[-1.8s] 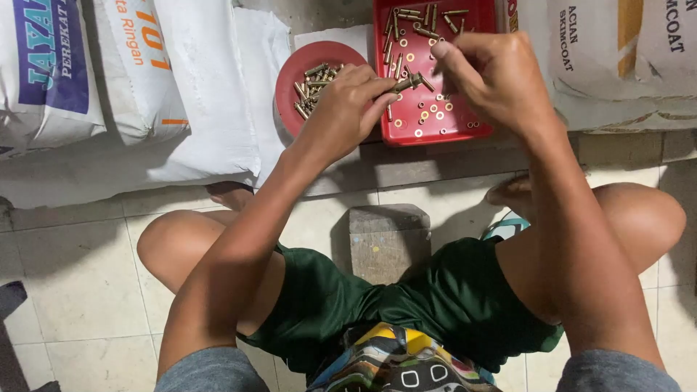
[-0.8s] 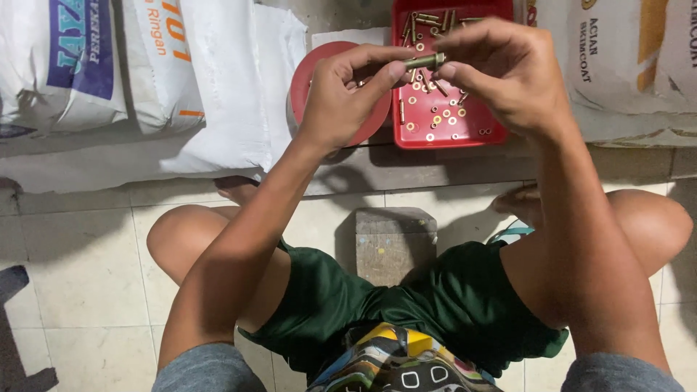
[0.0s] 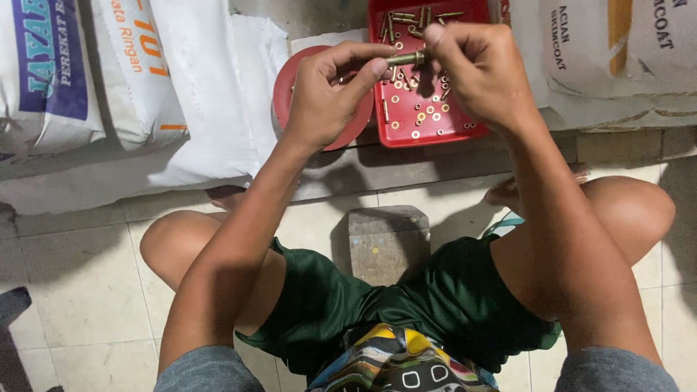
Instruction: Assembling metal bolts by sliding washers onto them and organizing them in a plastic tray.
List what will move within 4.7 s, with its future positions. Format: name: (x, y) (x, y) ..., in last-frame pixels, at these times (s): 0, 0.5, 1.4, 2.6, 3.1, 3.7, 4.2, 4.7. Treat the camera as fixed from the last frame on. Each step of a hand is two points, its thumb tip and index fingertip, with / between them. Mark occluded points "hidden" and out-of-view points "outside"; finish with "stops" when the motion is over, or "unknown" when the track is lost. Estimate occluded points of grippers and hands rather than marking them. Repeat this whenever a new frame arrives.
brass anchor bolt: (405, 59) (349, 63) (392, 55) hidden hidden hidden hidden hidden
left hand: (384, 67)/(393, 51) (332, 74)/(338, 56) (372, 69)/(378, 52) (347, 69)/(337, 33) (408, 87)/(413, 81) (403, 89)/(406, 79) (391, 68)/(408, 51) (413, 68)/(410, 44)
right hand: (428, 33)/(428, 73) (370, 63)/(361, 46) (414, 55)/(409, 53) (413, 20)/(423, 15) (445, 110)/(433, 86) (441, 105)/(440, 101) (444, 99)/(441, 80) (469, 21)/outside

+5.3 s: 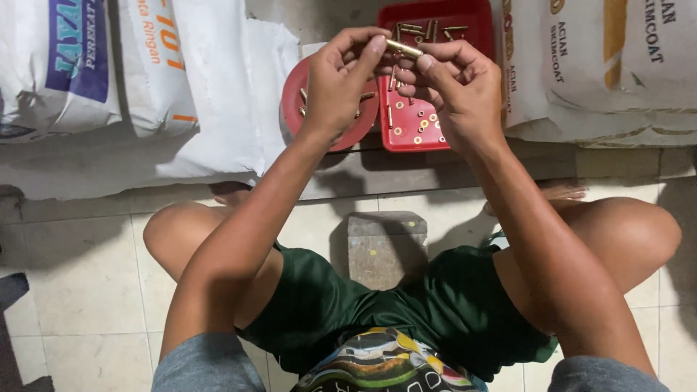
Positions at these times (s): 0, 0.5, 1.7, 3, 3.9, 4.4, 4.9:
brass anchor bolt: (403, 48) (385, 44) (388, 76) (373, 44) (407, 58) (414, 67) (424, 81)
left hand: (381, 47)/(387, 35) (364, 42)/(360, 17) (395, 83)/(393, 74) (370, 53)/(380, 37) (411, 79)/(404, 59) (414, 99)/(419, 85) (421, 99)/(426, 92)
right hand: (425, 62)/(423, 52) (407, 64)/(405, 50) (428, 104)/(433, 98) (395, 69)/(393, 55) (432, 63)/(417, 21) (422, 75)/(404, 54) (435, 76)/(427, 62)

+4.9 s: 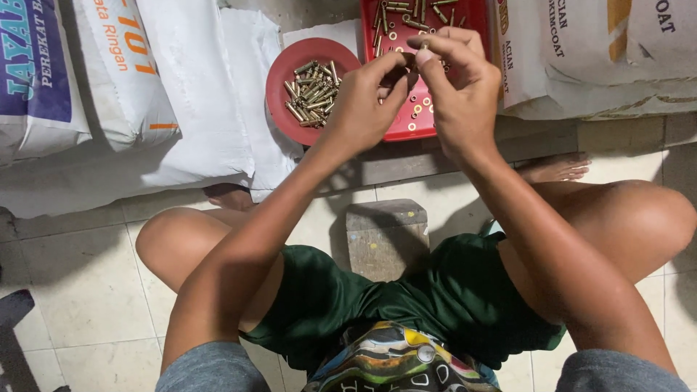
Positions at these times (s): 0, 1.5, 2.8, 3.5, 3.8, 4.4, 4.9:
brass anchor bolt: (409, 65) (385, 79) (375, 62) (376, 69) (376, 66) (373, 67) (356, 71)
small brass washer: hidden hidden (381, 33) (384, 57) (382, 56) (378, 56) (363, 61)
left hand: (407, 85)/(412, 76) (374, 94)/(379, 82) (367, 84)/(375, 67) (368, 84)/(375, 64) (365, 83)/(373, 63) (366, 87)/(376, 69) (366, 90)/(372, 73)
right hand: (421, 59)/(410, 44) (414, 116)/(415, 110) (394, 30)/(393, 23) (393, 57)/(391, 43) (395, 52)/(390, 51) (386, 62)/(384, 49) (689, 244)/(675, 241)

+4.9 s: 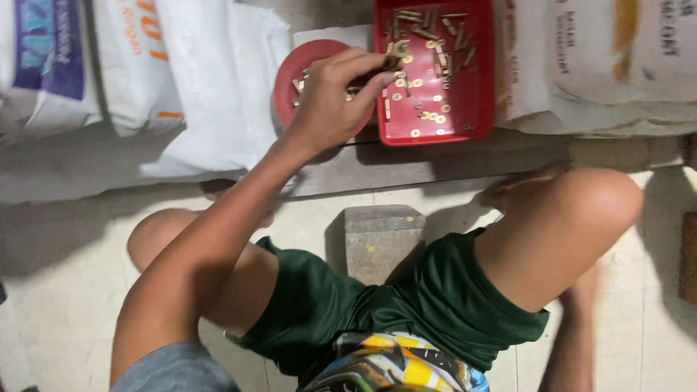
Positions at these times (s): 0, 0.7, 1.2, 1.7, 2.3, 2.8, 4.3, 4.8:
brass anchor bolt: (392, 59) (407, 75) (401, 97) (397, 101) (396, 60) (415, 76) (420, 88) (426, 88)
small brass washer: (401, 49) (414, 67) (410, 97) (404, 100) (402, 54) (420, 75) (431, 84) (436, 86)
left hand: (400, 78)/(407, 63) (401, 95)/(404, 80) (387, 104)/(395, 92) (381, 108)/(386, 98) (387, 80)/(389, 67) (401, 92)/(411, 73) (401, 100)/(412, 85) (405, 99)/(418, 85)
right hand: (675, 262)/(662, 259) (558, 277)/(562, 285) (475, 103)/(478, 89) (422, 114)/(422, 105) (446, 11)/(452, 16) (440, 77)/(438, 56) (447, 98)/(439, 69) (456, 92)/(452, 46)

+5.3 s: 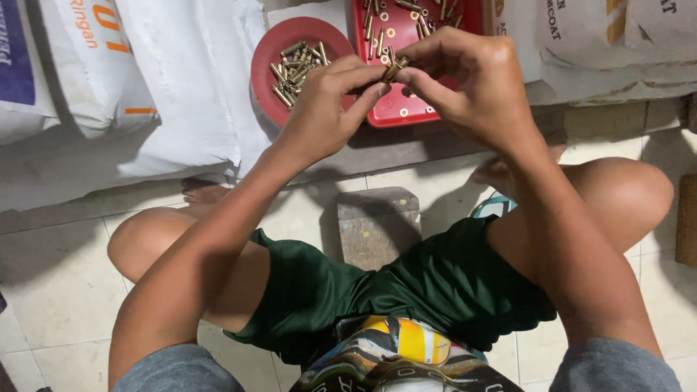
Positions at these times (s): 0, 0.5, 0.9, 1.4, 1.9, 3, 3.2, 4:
brass anchor bolt: (393, 70) (392, 68) (387, 55) (367, 66) (369, 57) (393, 67) (394, 72) (388, 74)
small brass washer: (400, 63) (399, 62) (394, 49) (376, 60) (378, 53) (402, 65) stops
left hand: (381, 91)/(390, 73) (379, 88)/(386, 70) (374, 76)/(380, 57) (355, 80)/(360, 62) (353, 75)/(358, 58) (370, 84)/(379, 66) (372, 86)/(382, 69) (367, 89)/(376, 70)
right hand: (404, 78)/(406, 63) (406, 75)/(404, 54) (436, 19)/(422, 26) (432, 80)/(440, 65) (407, 26)/(407, 6) (426, 64)/(428, 32) (433, 79)/(420, 41) (422, 84)/(416, 45)

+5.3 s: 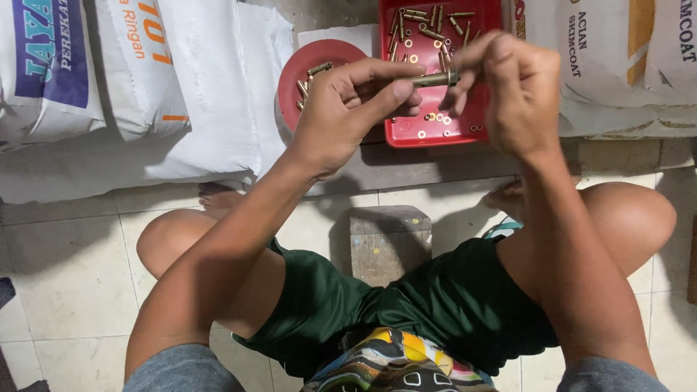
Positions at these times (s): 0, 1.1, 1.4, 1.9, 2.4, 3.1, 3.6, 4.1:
brass anchor bolt: (432, 79) (362, 65) (334, 69) hidden hidden hidden hidden hidden
brass anchor bolt: hidden hidden hidden hidden hidden (412, 68) (409, 51) (415, 60)
small brass washer: (450, 78) (373, 61) hidden hidden hidden hidden hidden hidden
left hand: (404, 92)/(417, 69) (345, 80)/(351, 65) (326, 83)/(328, 72) (383, 125)/(391, 108) (390, 83)/(386, 67) (402, 74)/(402, 78) (391, 54)/(401, 53) (398, 72)/(407, 66)
right hand: (477, 51)/(448, 54) (381, 68)/(378, 56) (353, 65)/(346, 55) (452, 69)/(448, 54) (414, 105)/(408, 84) (425, 91)/(430, 91) (455, 68)/(451, 66) (453, 62)/(441, 61)

